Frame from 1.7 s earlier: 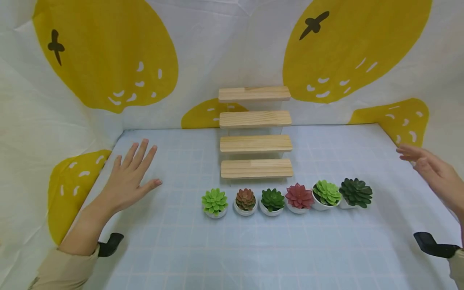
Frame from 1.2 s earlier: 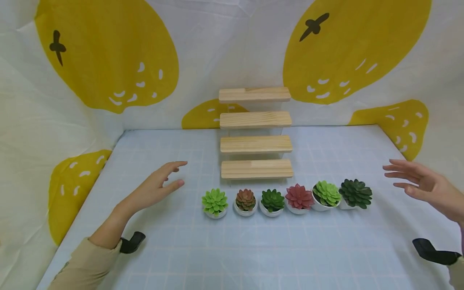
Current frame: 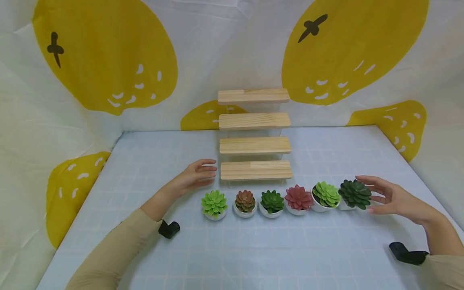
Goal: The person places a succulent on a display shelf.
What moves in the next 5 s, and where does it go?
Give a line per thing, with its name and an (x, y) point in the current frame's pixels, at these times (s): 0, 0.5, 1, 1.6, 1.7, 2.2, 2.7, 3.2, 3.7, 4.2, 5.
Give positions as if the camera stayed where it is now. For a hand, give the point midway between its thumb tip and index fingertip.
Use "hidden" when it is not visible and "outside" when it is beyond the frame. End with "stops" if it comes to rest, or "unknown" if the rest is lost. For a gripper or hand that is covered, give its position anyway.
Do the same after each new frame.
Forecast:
dark green succulent in square white pot: (354, 196) (354, 196) (354, 196) (354, 196) (355, 196) (360, 182) (360, 165) (355, 146) (346, 130) (335, 113) (305, 97)
left hand: (213, 169) (219, 170) stops
right hand: (364, 194) (359, 196) (357, 200) (357, 200) (357, 199) (365, 186) (365, 169) (359, 153) (349, 136) (339, 120) (306, 102)

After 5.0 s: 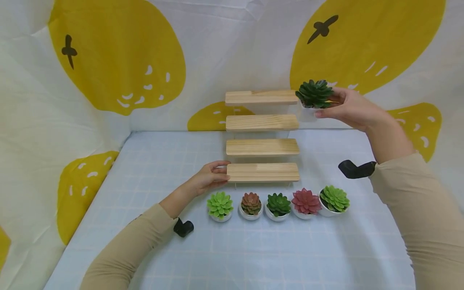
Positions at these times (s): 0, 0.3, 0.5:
dark green succulent in square white pot: (313, 99) (300, 92) (291, 87)
right hand: (315, 104) (302, 97) (293, 92)

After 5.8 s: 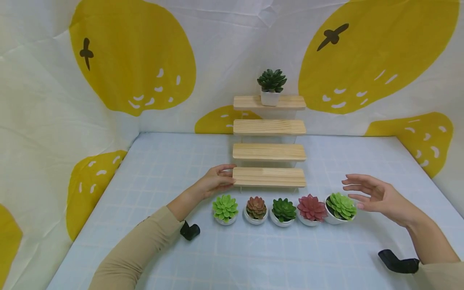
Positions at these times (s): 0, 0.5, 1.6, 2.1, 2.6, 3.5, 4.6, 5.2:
light green succulent in tall round white pot: (340, 208) (340, 208) (340, 208) (340, 208) (341, 203) (340, 189) (325, 164) (315, 149)
right hand: (353, 192) (353, 200) (342, 209) (341, 210) (341, 204) (342, 188) (327, 163) (315, 147)

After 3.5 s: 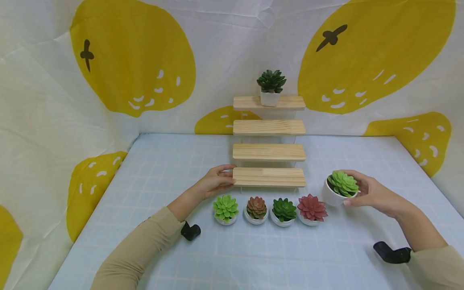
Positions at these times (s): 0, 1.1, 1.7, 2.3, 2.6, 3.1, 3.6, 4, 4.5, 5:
light green succulent in tall round white pot: (340, 188) (325, 164) (314, 149) (298, 138) (289, 132) (275, 126) (267, 122) (263, 119) (258, 116) (255, 115)
right hand: (342, 188) (327, 163) (314, 147) (298, 136) (289, 130) (274, 122) (266, 119) (262, 117) (260, 117) (258, 118)

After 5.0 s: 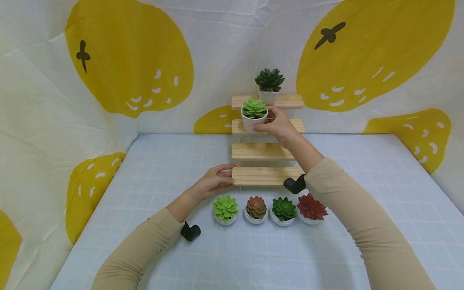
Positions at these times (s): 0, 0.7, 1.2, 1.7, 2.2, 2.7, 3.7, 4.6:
right hand: (256, 117) (259, 117) (272, 117) (286, 124) (299, 135) (308, 150) (324, 178) (328, 199)

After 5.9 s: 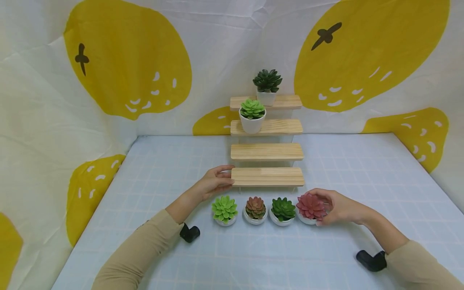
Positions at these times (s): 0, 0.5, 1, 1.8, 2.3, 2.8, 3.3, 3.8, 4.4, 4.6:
red succulent in shallow white pot: (310, 209) (309, 206) (311, 200) (317, 182) (317, 169) (314, 150) (307, 134) (299, 123) (290, 119) (289, 118)
right hand: (311, 213) (310, 210) (312, 204) (318, 185) (318, 171) (314, 151) (307, 133) (297, 124) (289, 119) (289, 118)

